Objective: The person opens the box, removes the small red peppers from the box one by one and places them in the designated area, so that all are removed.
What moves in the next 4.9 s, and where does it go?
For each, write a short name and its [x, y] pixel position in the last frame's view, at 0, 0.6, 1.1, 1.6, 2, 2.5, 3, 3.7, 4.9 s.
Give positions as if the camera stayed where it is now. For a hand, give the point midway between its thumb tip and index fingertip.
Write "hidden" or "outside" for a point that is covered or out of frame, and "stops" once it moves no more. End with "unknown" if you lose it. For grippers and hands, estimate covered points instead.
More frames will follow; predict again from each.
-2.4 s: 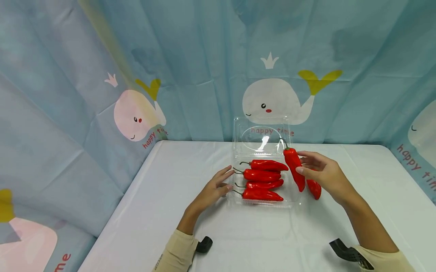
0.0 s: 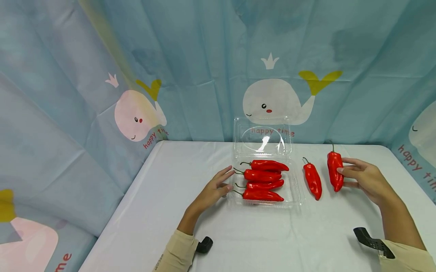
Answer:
red pepper: [335, 171] [333, 178] [331, 179] stops
right hand: [337, 164] [335, 171] [334, 173] [335, 176] [335, 175] [338, 168] [332, 158] [318, 156] [289, 162]

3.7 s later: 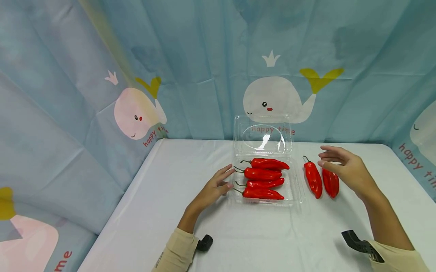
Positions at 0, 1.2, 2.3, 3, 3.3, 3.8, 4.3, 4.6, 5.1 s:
red pepper: [269, 164] [269, 164] [269, 164] [269, 164] [267, 163] [267, 163] [267, 164] [267, 164] [261, 172]
right hand: [318, 155] [289, 160] [266, 172] [259, 175] [257, 176] [256, 177] [257, 177] stops

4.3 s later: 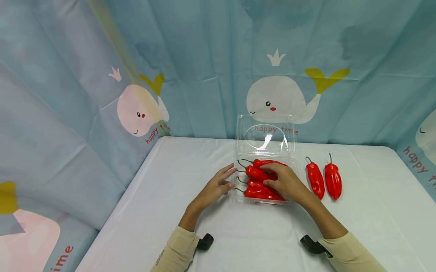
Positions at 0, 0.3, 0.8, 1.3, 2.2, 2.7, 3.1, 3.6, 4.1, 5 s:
red pepper: [269, 164] [269, 164] [264, 172] [267, 168] [287, 160] [307, 154] [323, 152] [339, 158] [348, 165] [354, 180]
right hand: [259, 177] [260, 177] [262, 175] [267, 170] [287, 159] [309, 152] [327, 150] [341, 153] [351, 159] [358, 175]

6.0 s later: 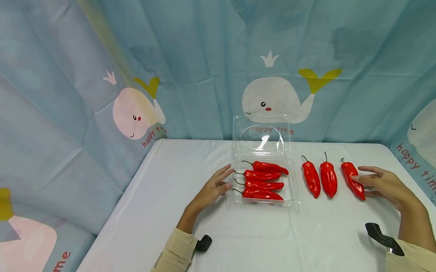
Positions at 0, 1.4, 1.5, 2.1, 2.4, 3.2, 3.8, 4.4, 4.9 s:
right hand: [358, 173] [363, 159] [362, 156] [348, 148] [345, 146] [323, 146] [297, 152] [278, 159] [267, 165]

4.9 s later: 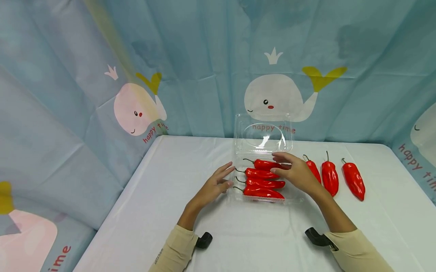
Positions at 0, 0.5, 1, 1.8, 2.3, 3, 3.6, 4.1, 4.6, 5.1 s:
red pepper: [270, 165] [270, 165] [269, 166] [266, 166] [266, 165] [267, 165] [270, 164] [272, 164] [275, 162] [288, 157]
right hand: [269, 164] [265, 165] [264, 166] [263, 166] [263, 166] [265, 166] [269, 166] [271, 166] [275, 163] [289, 155]

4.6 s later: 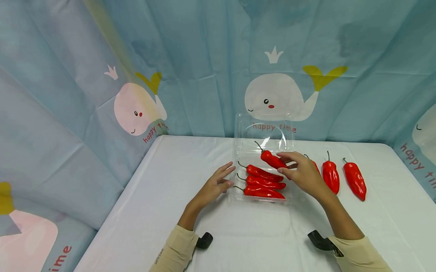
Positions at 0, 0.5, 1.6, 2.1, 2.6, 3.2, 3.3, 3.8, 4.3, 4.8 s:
red pepper: [276, 162] [289, 157] [337, 150] [356, 153] [377, 162] [384, 177] [384, 178] [378, 181] stops
right hand: [275, 163] [290, 155] [340, 145] [359, 147] [384, 155] [392, 170] [392, 171] [388, 177] stops

